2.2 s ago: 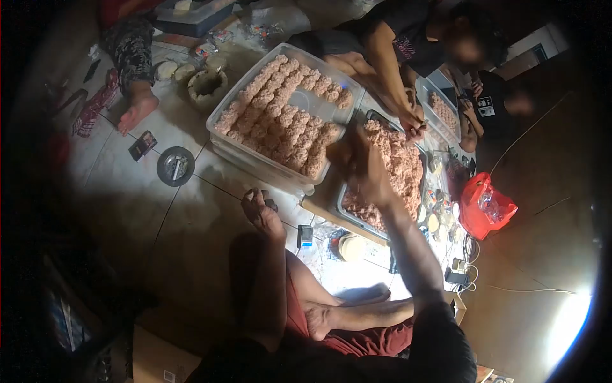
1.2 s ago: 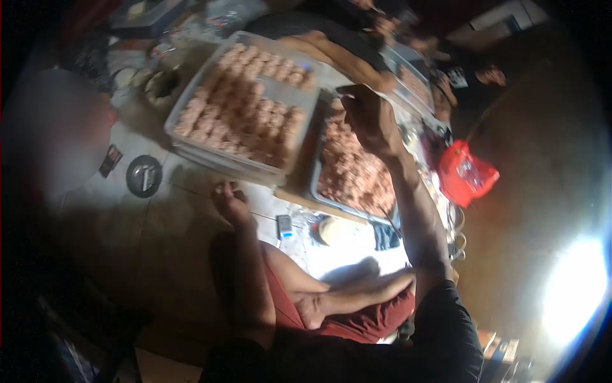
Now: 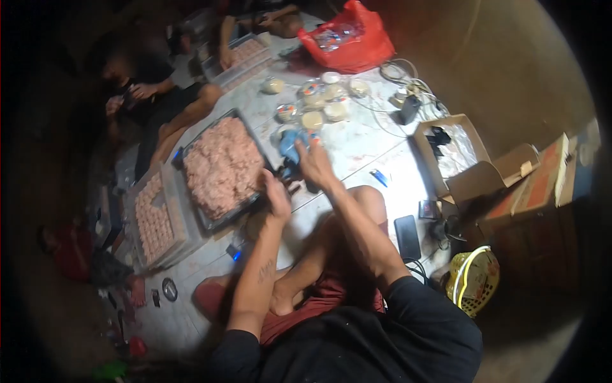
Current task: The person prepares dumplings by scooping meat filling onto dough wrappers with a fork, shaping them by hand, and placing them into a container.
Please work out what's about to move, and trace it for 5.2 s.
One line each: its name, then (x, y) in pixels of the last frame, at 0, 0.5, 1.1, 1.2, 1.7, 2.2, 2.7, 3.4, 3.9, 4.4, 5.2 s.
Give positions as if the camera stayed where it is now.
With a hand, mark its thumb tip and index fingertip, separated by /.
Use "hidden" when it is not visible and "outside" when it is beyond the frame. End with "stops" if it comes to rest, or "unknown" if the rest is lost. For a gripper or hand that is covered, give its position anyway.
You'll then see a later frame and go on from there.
metal fork: hidden hidden hidden hidden hidden (250, 187) (216, 161) (227, 173) (218, 169) (198, 184) (215, 166)
blue cloth: (294, 153) (307, 161) (307, 169) (302, 174) (313, 161) (319, 169) stops
left hand: (262, 174)/(280, 164) (319, 175)/(301, 158) (292, 136)/(282, 99) (304, 145)/(322, 122) (281, 225)/(276, 226) (265, 240)/(250, 223) (257, 232)/(255, 233) (230, 230)/(240, 227) (241, 227)/(246, 228) stops
right hand: (297, 142)/(305, 141) (317, 137)/(317, 136) (316, 147)/(307, 146) (310, 146)/(306, 145) (308, 161)/(315, 150) (250, 182)/(256, 176) (217, 166)/(224, 163) (229, 167)/(236, 167) (221, 165)/(227, 166) (197, 192)/(197, 190) (211, 159)/(216, 158)

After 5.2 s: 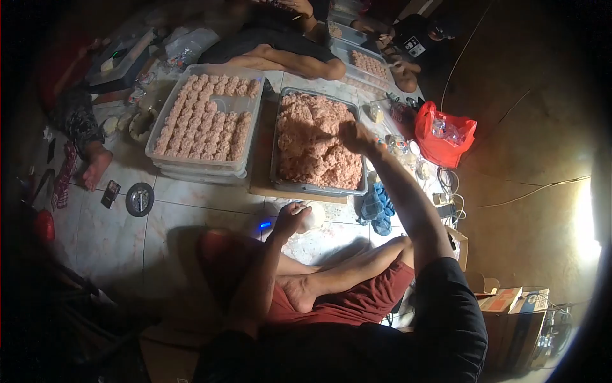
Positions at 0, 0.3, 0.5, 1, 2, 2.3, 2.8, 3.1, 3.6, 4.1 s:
metal fork: (330, 137) (346, 134) (330, 115) (356, 148) (373, 180) (361, 198) (353, 166) (355, 157) (357, 144) (332, 144)
dumpling wrapper with meat filling: (313, 215) (311, 215) (311, 218) (310, 218) (338, 200) (350, 188) (296, 216) (296, 228) (303, 231) (299, 234)
left hand: (310, 210)/(307, 212) (313, 207)/(309, 209) (315, 210)/(312, 213) (313, 211)/(309, 214) (310, 180)/(340, 182) (315, 176)/(342, 165) (281, 197)/(298, 201) (285, 208)/(298, 212) (295, 209)/(310, 214) (290, 213)/(307, 216)
right hand: (339, 131)/(342, 134) (356, 129)/(355, 131) (329, 119)/(328, 119) (369, 146)/(368, 148) (380, 189)/(378, 186) (365, 212)/(366, 204) (358, 179)/(354, 171) (301, 127)/(301, 124) (367, 147)/(366, 146) (337, 153)/(336, 149)

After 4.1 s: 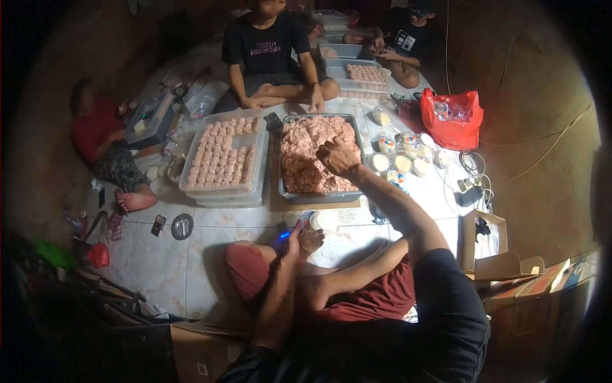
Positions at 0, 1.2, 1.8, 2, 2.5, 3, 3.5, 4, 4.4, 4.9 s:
metal fork: (320, 153) (324, 227) (328, 231) (334, 227) (337, 195) (346, 221) (349, 222) (340, 232) (345, 230) (356, 221)
dumpling wrapper with meat filling: (310, 237) (308, 229) (315, 235) (309, 234) (322, 228) (325, 217) (314, 213) (326, 224) (306, 217) (307, 215)
left hand: (298, 220)/(316, 221) (282, 208)/(312, 209) (291, 215)/(317, 218) (293, 214)/(313, 216) (328, 236)/(329, 224) (346, 224)/(327, 217) (339, 219)/(323, 211) (346, 230)/(331, 219) (334, 228)/(315, 200) (330, 224)/(317, 211)
right hand: (326, 159)/(326, 157) (341, 233)/(334, 226) (345, 240)/(337, 232) (340, 236)/(339, 232) (339, 212)/(338, 210) (355, 229)/(352, 224) (355, 232)/(353, 230) (342, 240)/(337, 236) (347, 240)/(340, 243) (365, 234)/(365, 223)

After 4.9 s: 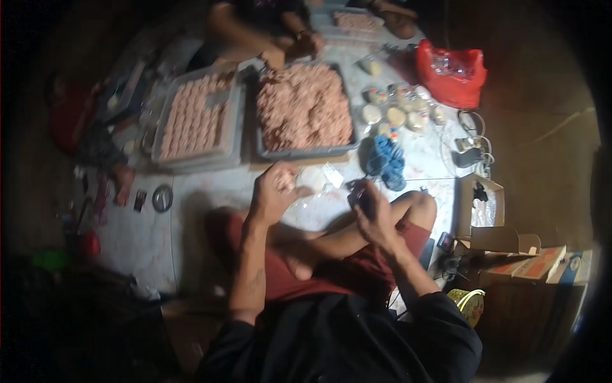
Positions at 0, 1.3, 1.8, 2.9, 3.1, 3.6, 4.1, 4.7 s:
metal fork: (342, 185) (340, 183) (336, 184) (332, 185) (321, 189) (323, 186) (314, 187) (322, 128)
dumpling wrapper with meat filling: (285, 180) (303, 181) (293, 190) (292, 185) (297, 183) (290, 183) (291, 182) (277, 183)
left hand: (312, 189)/(296, 174) (320, 190)/(307, 177) (316, 191)/(305, 182) (314, 194)/(301, 177) (310, 188)/(299, 179) (311, 180)/(294, 176) (303, 186)/(295, 172) (263, 177)/(281, 176)
right hand: (353, 200)/(353, 188) (348, 192)/(349, 194) (345, 195)/(347, 195) (338, 194)/(340, 194) (334, 198)/(336, 196) (331, 193)/(333, 194) (327, 192)/(326, 188) (314, 133)/(319, 129)

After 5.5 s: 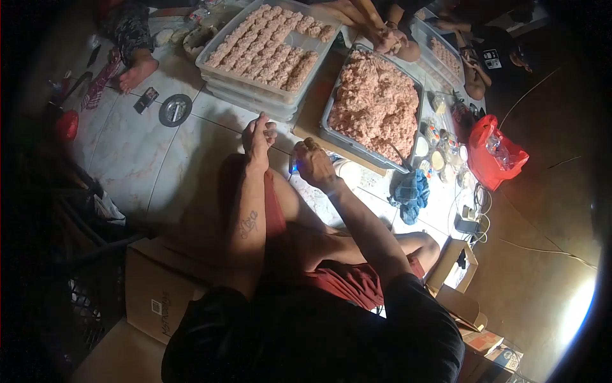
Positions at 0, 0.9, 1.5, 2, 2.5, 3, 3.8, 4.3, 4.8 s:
metal fork: (398, 153) (398, 153) (419, 148) (396, 136) (410, 146) (427, 140) (406, 164) (395, 198) (395, 173)
dumpling wrapper with meat filling: hidden hidden hidden hidden (348, 179) (334, 179) (391, 158) (360, 163) (384, 164)
left hand: (264, 114)/(267, 119) (274, 120)/(274, 125) (352, 190)/(352, 186) (353, 184)/(347, 180) (349, 184)/(345, 181) (334, 169)/(337, 165) (373, 123)/(404, 140) (348, 137)/(370, 146) (388, 158)/(391, 147)
right hand: (301, 157)/(300, 148) (400, 181)/(403, 170) (423, 146)/(421, 149) (412, 139)/(410, 141) (416, 148)/(416, 149) (427, 143)/(426, 141) (415, 174)/(416, 166) (405, 212)/(405, 202) (402, 187)/(402, 184)

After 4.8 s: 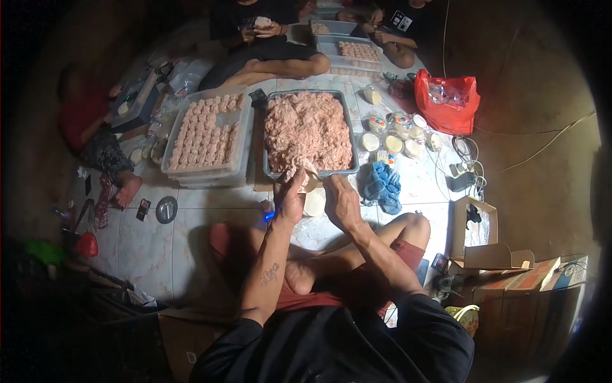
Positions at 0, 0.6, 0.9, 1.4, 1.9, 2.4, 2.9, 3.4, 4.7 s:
metal fork: (319, 178) (341, 155) (327, 175) (338, 146) (330, 151) (320, 200) (318, 219) (328, 212) (320, 218)
dumpling wrapper with meat filling: (304, 177) (301, 183) (311, 181) (307, 176) (307, 183) (303, 197) (302, 207) (302, 212) (294, 214)
left hand: (301, 171)/(303, 161) (287, 168)/(309, 166) (301, 170)/(312, 163) (286, 150)/(313, 150) (282, 154)/(317, 155) (271, 178)/(312, 181) (276, 185)/(314, 191) (274, 191)/(310, 191) (269, 193)/(310, 198)
right hand: (330, 186)/(329, 184) (355, 166)/(353, 163) (335, 185)/(334, 180) (350, 156)/(349, 155) (339, 160)/(340, 159) (338, 204)/(331, 195) (337, 225)/(327, 218) (345, 218)/(341, 213) (333, 226)/(324, 221)

